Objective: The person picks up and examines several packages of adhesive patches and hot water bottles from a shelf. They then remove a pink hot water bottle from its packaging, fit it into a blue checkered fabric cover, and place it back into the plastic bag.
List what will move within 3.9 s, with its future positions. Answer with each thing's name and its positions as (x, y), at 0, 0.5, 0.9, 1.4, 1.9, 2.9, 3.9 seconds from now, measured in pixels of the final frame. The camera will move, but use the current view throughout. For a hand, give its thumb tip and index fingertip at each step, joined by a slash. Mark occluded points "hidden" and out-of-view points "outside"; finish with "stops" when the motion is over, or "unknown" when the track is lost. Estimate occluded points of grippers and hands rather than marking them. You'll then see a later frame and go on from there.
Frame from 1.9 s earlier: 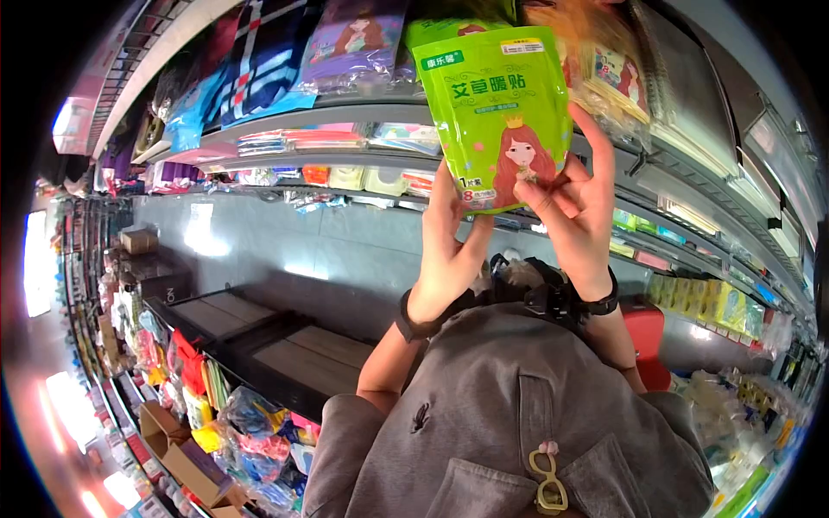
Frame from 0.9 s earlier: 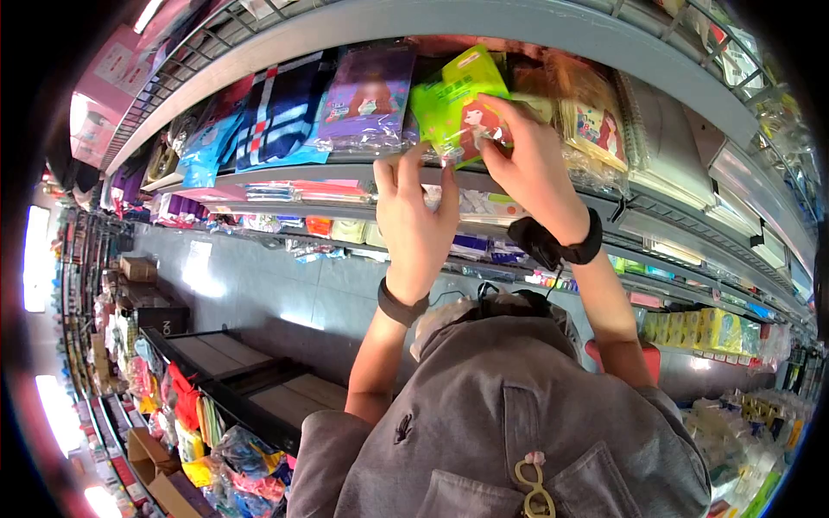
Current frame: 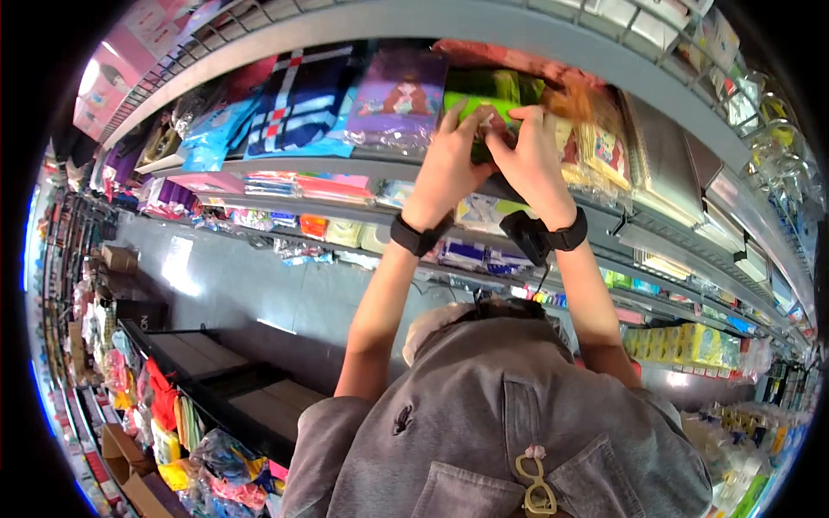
left hand: (490, 160)/(490, 110) (497, 161)/(478, 118) (429, 152)/(425, 121) (396, 108)/(351, 89) (391, 103)/(355, 82) (215, 224)/(215, 217) (185, 145)/(188, 134)
right hand: (492, 129)/(516, 110) (495, 179)/(510, 136) (612, 154)/(617, 135) (542, 158)/(531, 111) (456, 136)/(450, 103) (199, 152)/(182, 127) (197, 149)/(183, 123)

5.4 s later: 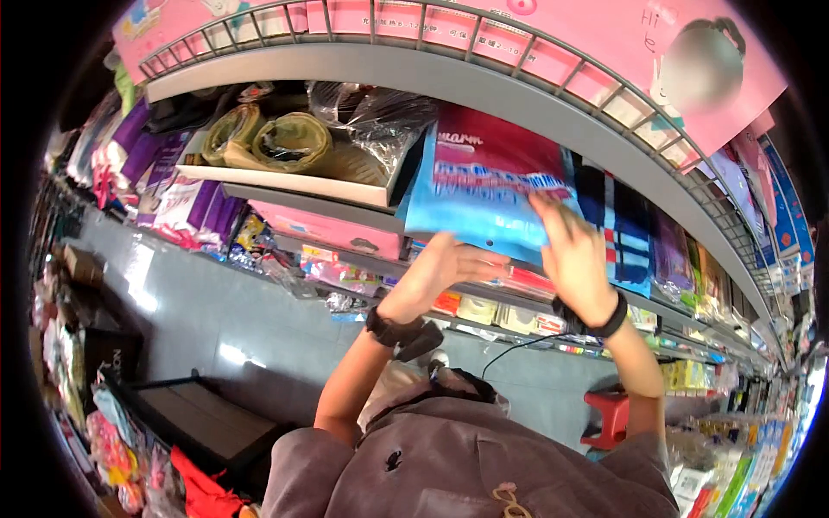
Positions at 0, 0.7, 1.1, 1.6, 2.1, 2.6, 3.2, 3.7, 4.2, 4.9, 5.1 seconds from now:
pink hot water bottle in blue bag: (492, 175) (507, 260) (499, 324) (368, 489) outside outside stops
green hot water bottle in blue bag: hidden hidden (479, 139) (479, 139) (479, 139) (479, 139) (479, 139) (492, 157) (515, 323) (554, 317) (523, 336)
left hand: (459, 222)/(493, 235) (461, 307)/(468, 289) (468, 394)/(459, 359) outside/(353, 512) outside outside outside (325, 492)/(309, 482) (362, 261)/(411, 268) (403, 303)/(442, 294) (435, 343)/(432, 318)
right hand: (549, 237)/(537, 198) (527, 380)/(530, 357) (545, 352)/(557, 318) (407, 456)/(394, 439) outside (338, 484)/(338, 481) (500, 261)/(508, 232) (590, 231)/(590, 232) (646, 417)/(660, 388) (691, 284)/(683, 296) (651, 237)/(649, 246)

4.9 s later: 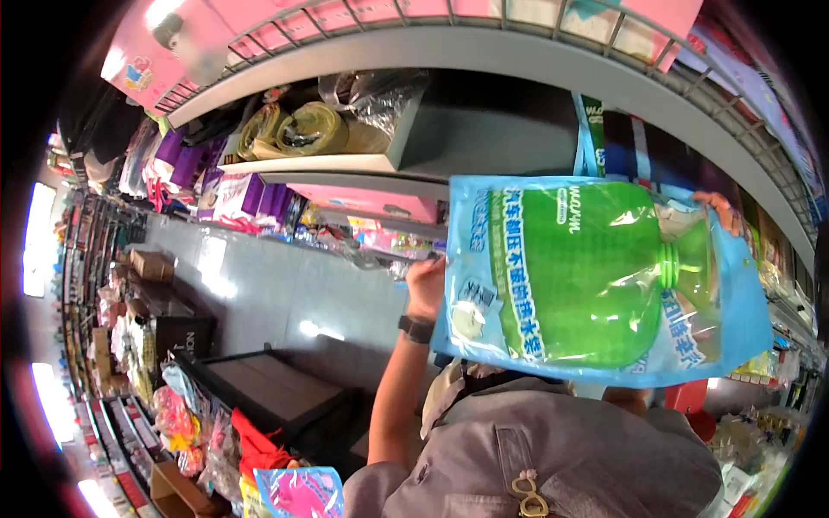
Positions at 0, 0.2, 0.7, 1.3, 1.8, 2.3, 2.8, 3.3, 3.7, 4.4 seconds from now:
green hot water bottle in blue bag: (596, 278) (565, 296) (354, 337) (345, 323) (354, 301) (297, 323) (302, 356) (324, 410) (308, 414) (482, 299)
left hand: (416, 262)/(452, 251) (451, 301)/(453, 277) (358, 436)/(333, 430) (368, 443)/(360, 418) (312, 405)/(307, 388) (256, 411)/(253, 397) (265, 418)/(266, 405) (303, 408)/(315, 383) (313, 403)/(323, 384) (383, 338)/(370, 280)
right hand: (732, 238)/(722, 252) (684, 180)/(682, 191) (437, 299)/(404, 279) (368, 341)/(338, 279) (359, 350)/(354, 297) (356, 387)/(346, 361) (337, 404)/(327, 386) (360, 483)/(338, 475) (353, 474)/(319, 443) (510, 388)/(523, 352)

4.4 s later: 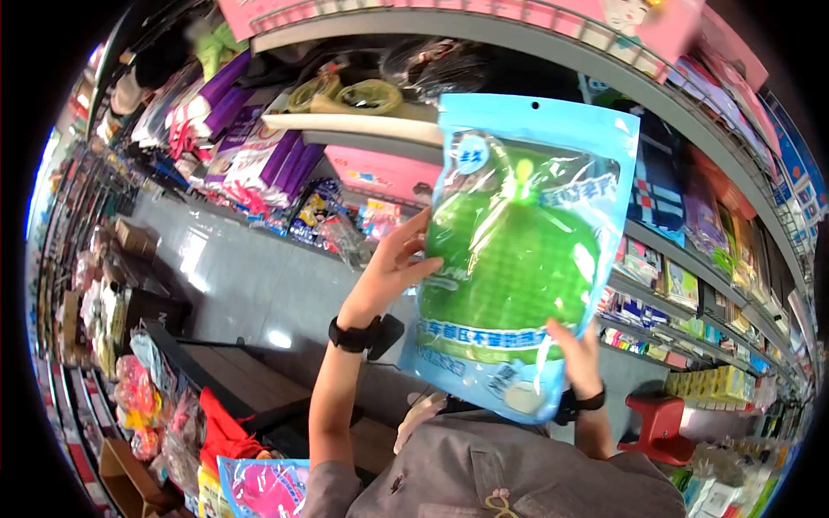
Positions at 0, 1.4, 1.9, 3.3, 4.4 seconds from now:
green hot water bottle in blue bag: (518, 253) (540, 121) stops
hot water bottle in blue checkered cover: (658, 181) (658, 181) (652, 193) (632, 150) (704, 162)
green hot water bottle in blue bag: hidden (608, 158) (608, 158) (608, 158) (680, 146)
left hand: (437, 266)/(432, 211) (532, 228)/(533, 235) (576, 192)/(598, 216) (620, 135)/(600, 114) (637, 135)/(623, 132)
right hand: (548, 325)/(556, 295) (628, 204)/(643, 186) (626, 250)/(639, 248) (649, 212)/(662, 184) (691, 158)/(708, 157)

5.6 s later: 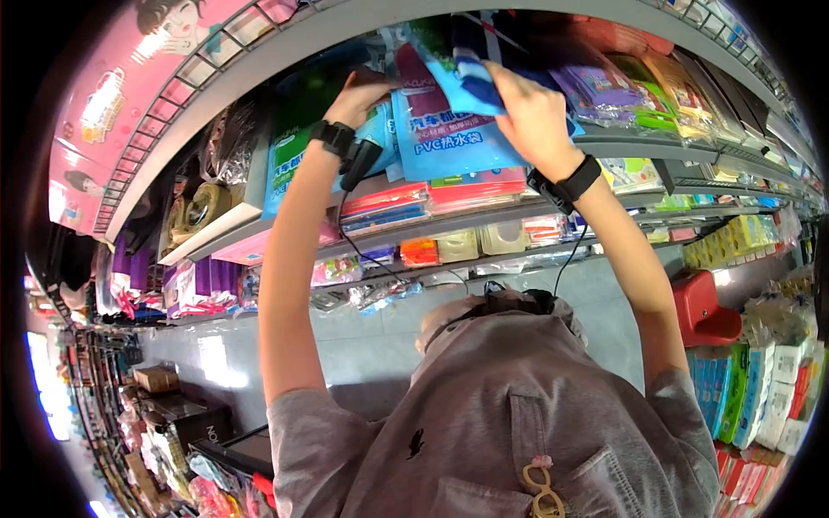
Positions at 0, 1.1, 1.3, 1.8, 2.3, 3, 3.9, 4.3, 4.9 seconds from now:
hot water bottle in blue checkered cover: (499, 65) (483, 77) (491, 80) (481, 75) (486, 128) (472, 200) (500, 294) (483, 328) (391, 355)
green hot water bottle in blue bag: (453, 67) (482, 102) stops
left hand: (399, 79)/(403, 78) (372, 83)/(372, 80) (390, 74)/(386, 75) (393, 25)/(386, 28) (443, 63)/(451, 62) (424, 175)/(415, 153) (484, 314)/(458, 302) (457, 341)/(433, 345) (373, 357)/(370, 357)
right hand: (499, 104)/(489, 65) (452, 127)/(439, 102) (464, 128)/(450, 106) (460, 150)/(446, 96) (518, 187)/(500, 168) (517, 228)/(508, 190) (516, 273)/(502, 251) (515, 302)/(491, 271) (442, 334)/(433, 334)

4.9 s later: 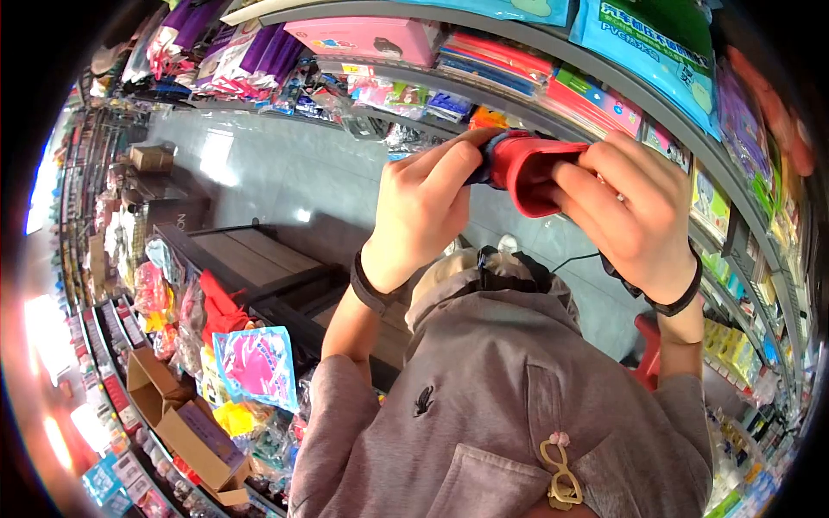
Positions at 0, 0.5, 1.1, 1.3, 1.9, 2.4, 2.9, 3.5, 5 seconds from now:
hot water bottle in blue checkered cover: (508, 168) (457, 159) (472, 204) (491, 240) (483, 218) (492, 214) (495, 212) (494, 219) (499, 221)
left hand: (459, 167)/(466, 162) (437, 173)/(436, 155) (456, 216)/(461, 149) (503, 274)/(503, 215) (507, 222)/(504, 186) (504, 213)/(502, 180) (516, 226)/(510, 179) (510, 227)/(508, 188) (503, 217)/(502, 196)
right hand: (575, 184)/(574, 175) (519, 164)/(501, 140) (530, 223)/(529, 207) (528, 257)/(520, 240) (518, 230)/(528, 214) (517, 220)/(522, 210) (525, 206)/(529, 193) (531, 228)/(526, 213) (517, 228)/(527, 201)

